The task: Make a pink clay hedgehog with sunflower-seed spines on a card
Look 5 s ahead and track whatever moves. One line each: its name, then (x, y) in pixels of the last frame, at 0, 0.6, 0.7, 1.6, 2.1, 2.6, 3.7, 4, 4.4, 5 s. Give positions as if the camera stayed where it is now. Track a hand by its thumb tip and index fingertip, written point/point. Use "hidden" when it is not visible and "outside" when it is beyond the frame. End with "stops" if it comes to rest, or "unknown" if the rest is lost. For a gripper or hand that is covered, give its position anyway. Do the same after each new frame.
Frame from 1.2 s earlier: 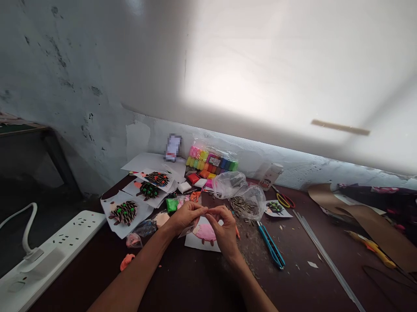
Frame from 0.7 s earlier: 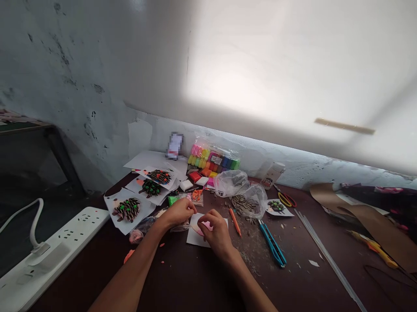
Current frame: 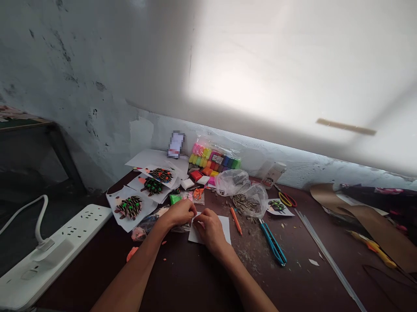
small clear bag of brown clay: (182, 227) (182, 226) (183, 226) (182, 226) (189, 216) (202, 207) (213, 198) (212, 195) stops
small bag of green clay: (175, 199) (175, 199) (175, 199) (175, 199) (175, 199) (175, 199) hidden hidden (187, 197) (177, 192)
left hand: (191, 216)/(195, 221) (191, 216)/(195, 221) (191, 216)/(195, 221) (193, 212)/(197, 216) (199, 193)/(198, 204) (204, 202)/(204, 198) (183, 198)/(187, 190) (179, 203)/(188, 194) (183, 195)/(187, 191) (175, 174)/(180, 176)
right hand: (195, 222)/(193, 224) (200, 224)/(191, 222) (201, 225)/(190, 221) (202, 225)/(191, 223) (204, 212)/(198, 219) (206, 207)/(207, 213) (216, 204)/(213, 198) (215, 206)/(211, 202) (198, 214)/(194, 214) (195, 212)/(190, 208)

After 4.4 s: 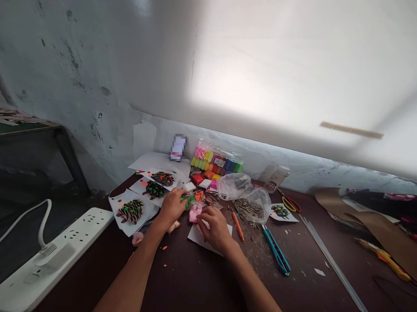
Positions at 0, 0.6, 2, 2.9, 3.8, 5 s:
small clear bag of black clay: hidden (186, 203) (199, 202) (199, 204) (200, 209) (195, 211)
small bag of green clay: (188, 201) (179, 196) stops
left hand: (184, 199)/(188, 194) (176, 178)/(181, 180) (202, 199)/(203, 196) (202, 204)/(205, 203) (207, 206)/(204, 209) (209, 204)/(202, 215)
right hand: (199, 218)/(195, 218) (197, 217)/(192, 212) (211, 201)/(206, 208) (207, 207)/(208, 212) (207, 211)/(202, 209) (208, 206)/(205, 207)

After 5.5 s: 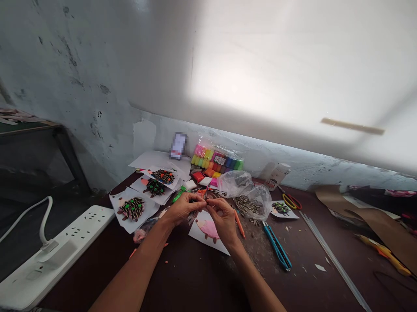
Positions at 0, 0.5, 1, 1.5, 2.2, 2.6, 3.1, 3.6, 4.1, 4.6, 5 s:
small clear bag of black clay: (195, 209) (193, 210) (193, 212) (192, 215) (185, 221) stops
left hand: (209, 203)/(205, 208) (206, 201)/(201, 207) (204, 202)/(206, 203) (204, 207)/(204, 208) (197, 211)/(199, 213) (195, 215)/(197, 217) (195, 214)/(197, 216) (195, 214)/(198, 216) (195, 214)/(198, 216) (195, 214)/(197, 216) (199, 209)/(198, 213)
right hand: (207, 204)/(205, 204) (218, 200)/(216, 202) (211, 206)/(207, 202) (209, 209)/(211, 217) (212, 216)/(208, 218) (212, 220)/(206, 220) (209, 222)/(204, 223) (207, 222)/(202, 224) stops

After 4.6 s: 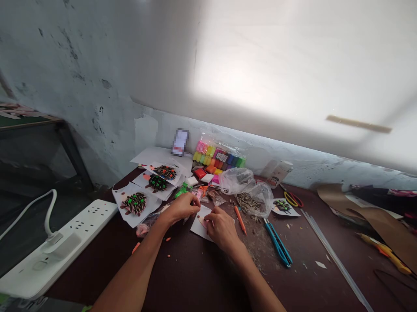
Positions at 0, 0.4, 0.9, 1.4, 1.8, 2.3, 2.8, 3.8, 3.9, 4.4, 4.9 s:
small clear bag of black clay: (186, 218) (188, 217) (195, 216) (201, 206) (203, 203) (203, 201) (204, 202) (205, 205) (206, 205) stops
left hand: (197, 210)/(199, 212) (201, 205)/(201, 209) (209, 209)/(214, 206) (208, 191)/(208, 202) (208, 201)/(209, 199) (210, 201)/(208, 200) (212, 202)/(208, 203) (213, 207)/(213, 205) (213, 207)/(213, 205) (211, 202)/(210, 200) (214, 203)/(210, 202)
right hand: (209, 220)/(203, 220) (210, 221)/(203, 222) (207, 209)/(205, 211) (211, 205)/(210, 211) (215, 203)/(212, 208) (217, 204)/(217, 203) (213, 207)/(215, 207) (214, 209)/(215, 213) (216, 209)/(216, 212) (221, 204)/(217, 197) (219, 204)/(216, 206)

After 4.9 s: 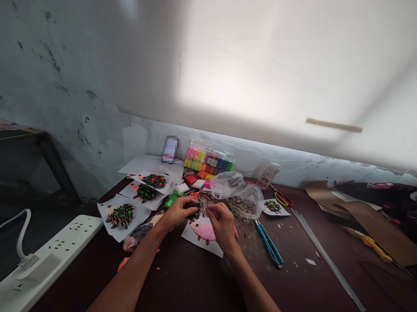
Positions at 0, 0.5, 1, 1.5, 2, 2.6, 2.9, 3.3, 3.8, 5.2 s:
small clear bag of black clay: (195, 208) (195, 207) (195, 209) (194, 209) (194, 211) (194, 212) (194, 210) (193, 208) (194, 208) (183, 203)
left hand: (203, 208)/(200, 207) (202, 207)/(199, 206) (202, 209)/(199, 207) (202, 208)/(201, 207) (202, 212)/(202, 211) (204, 213)/(204, 212) (204, 211)/(202, 209) (204, 209)/(202, 207) (204, 209)/(201, 211) (176, 196)/(178, 191)

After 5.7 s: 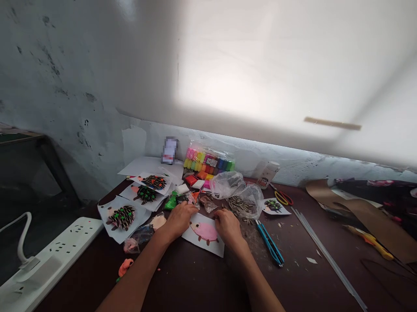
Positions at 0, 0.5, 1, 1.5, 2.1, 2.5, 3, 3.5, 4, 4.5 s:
left hand: (188, 215)/(199, 214) (188, 210)/(194, 211) (192, 212)/(193, 216) (191, 210)/(190, 214) (189, 212)/(191, 216) (189, 212)/(191, 216) (189, 212)/(193, 214) (189, 212)/(192, 213) (191, 216)/(197, 216) (193, 216)/(197, 218)
right hand: (219, 217)/(213, 217) (217, 215)/(209, 210) (221, 218)/(216, 219) (229, 212)/(229, 212) (231, 212)/(232, 214) (226, 208)/(226, 209) (230, 205)/(227, 206) (229, 203)/(227, 203) (211, 216)/(207, 217) (208, 218)/(203, 219)

